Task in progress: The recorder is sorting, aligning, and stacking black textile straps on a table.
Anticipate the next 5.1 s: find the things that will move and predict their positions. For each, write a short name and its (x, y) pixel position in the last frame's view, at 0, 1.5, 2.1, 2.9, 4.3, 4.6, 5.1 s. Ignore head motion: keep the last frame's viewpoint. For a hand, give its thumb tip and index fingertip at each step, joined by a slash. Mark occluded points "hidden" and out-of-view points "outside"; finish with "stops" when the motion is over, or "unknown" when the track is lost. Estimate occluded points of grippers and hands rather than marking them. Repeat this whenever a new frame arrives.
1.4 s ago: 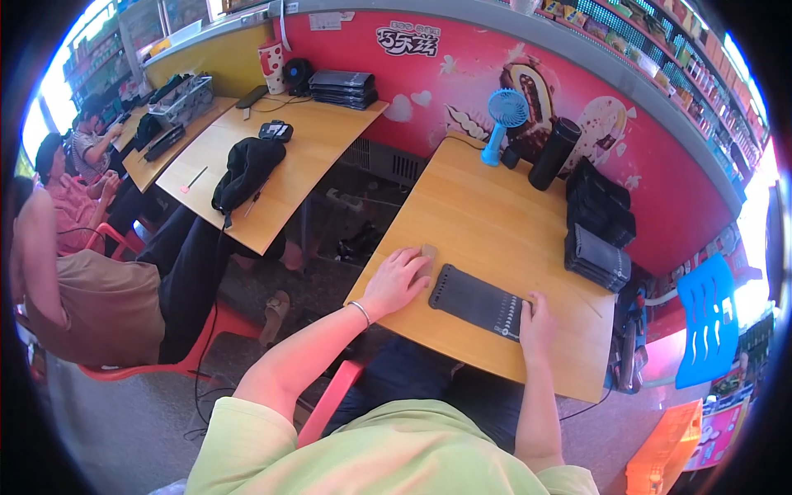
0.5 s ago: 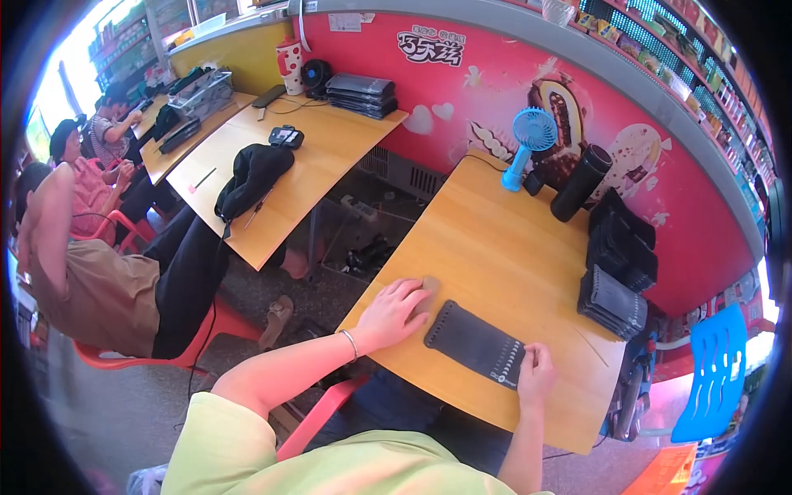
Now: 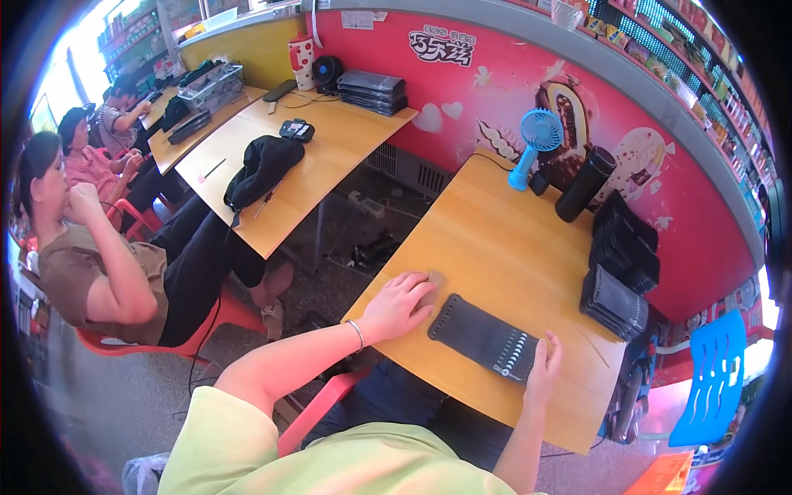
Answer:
sheet of aligned black straps with white logos: (483, 337) (481, 352) (534, 372) (506, 364) (558, 357) (599, 349) (628, 295)
right hand: (548, 339)/(549, 332) (522, 363)/(521, 359) (591, 405)/(581, 393) (577, 377)/(555, 370) (600, 394)/(606, 382) (627, 380)/(634, 365) (646, 326)/(654, 315)

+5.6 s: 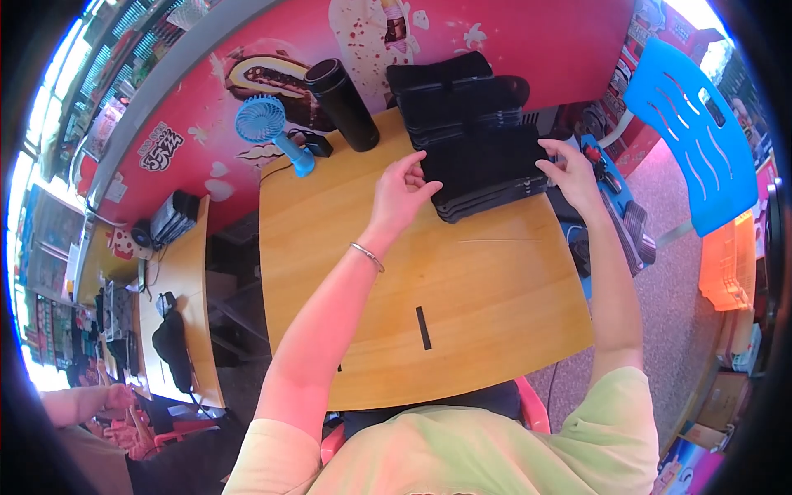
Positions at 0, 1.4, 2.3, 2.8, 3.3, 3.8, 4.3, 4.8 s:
sheet of aligned black straps with white logos: (483, 165) (485, 167) (482, 172) (494, 178) stops
left hand: (442, 185)/(426, 153) (449, 190)/(431, 163) (465, 199)/(459, 163) (464, 196)/(457, 158) (531, 217)/(515, 99) (543, 269)/(544, 232) (504, 357)/(513, 334) (275, 417)/(274, 415)
right hand: (543, 162)/(546, 139) (539, 165)/(543, 147) (511, 174)/(508, 145) (511, 170)/(509, 138) (453, 244)/(430, 214) (497, 324)/(462, 299) unknown

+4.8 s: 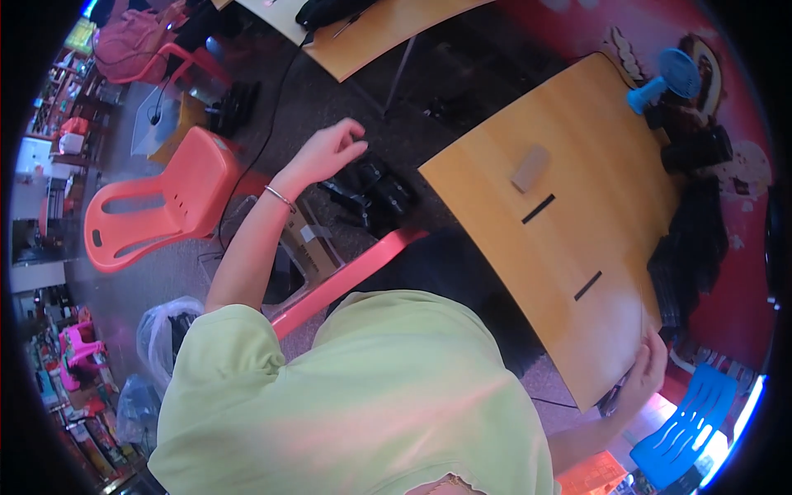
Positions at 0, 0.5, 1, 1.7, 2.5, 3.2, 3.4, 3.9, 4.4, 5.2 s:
long black strap with white logo: hidden (331, 192) (331, 192) (326, 196) (440, 163) (467, 174) (468, 175) (442, 159) (502, 145) (530, 96)
long black strap with white logo: hidden hidden hidden hidden hidden (335, 234) (338, 235) (341, 177) (487, 135) (526, 100)
left hand: (364, 148)/(359, 145) (347, 201)/(347, 208) (356, 195)/(353, 201) (353, 198)/(344, 192) (348, 185)/(352, 187) (350, 226)/(350, 232) (352, 229)/(351, 231) (352, 174)/(345, 162) (362, 148)/(358, 140) (365, 212)/(330, 215)
right hand: (644, 340)/(649, 323) (554, 262)/(556, 255) (557, 266)/(562, 260) (556, 262)/(561, 256) (430, 175)/(435, 165) (460, 189)/(466, 178) (456, 185)/(461, 176) (425, 168)/(431, 154) (482, 159)/(499, 141) (459, 218)/(456, 176)

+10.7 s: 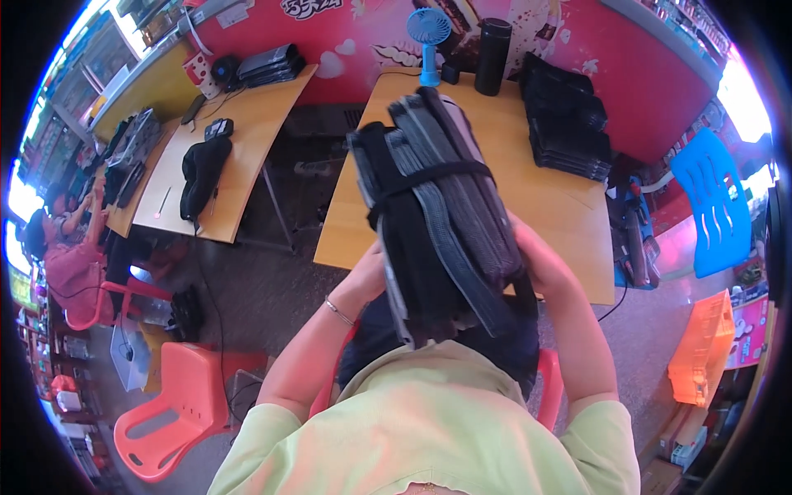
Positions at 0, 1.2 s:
banded bundle of black and grey straps: (439, 210) (467, 226)
left hand: (415, 238)/(425, 227) (465, 204)/(468, 186)
right hand: (516, 223)/(482, 197) (500, 207)/(494, 182)

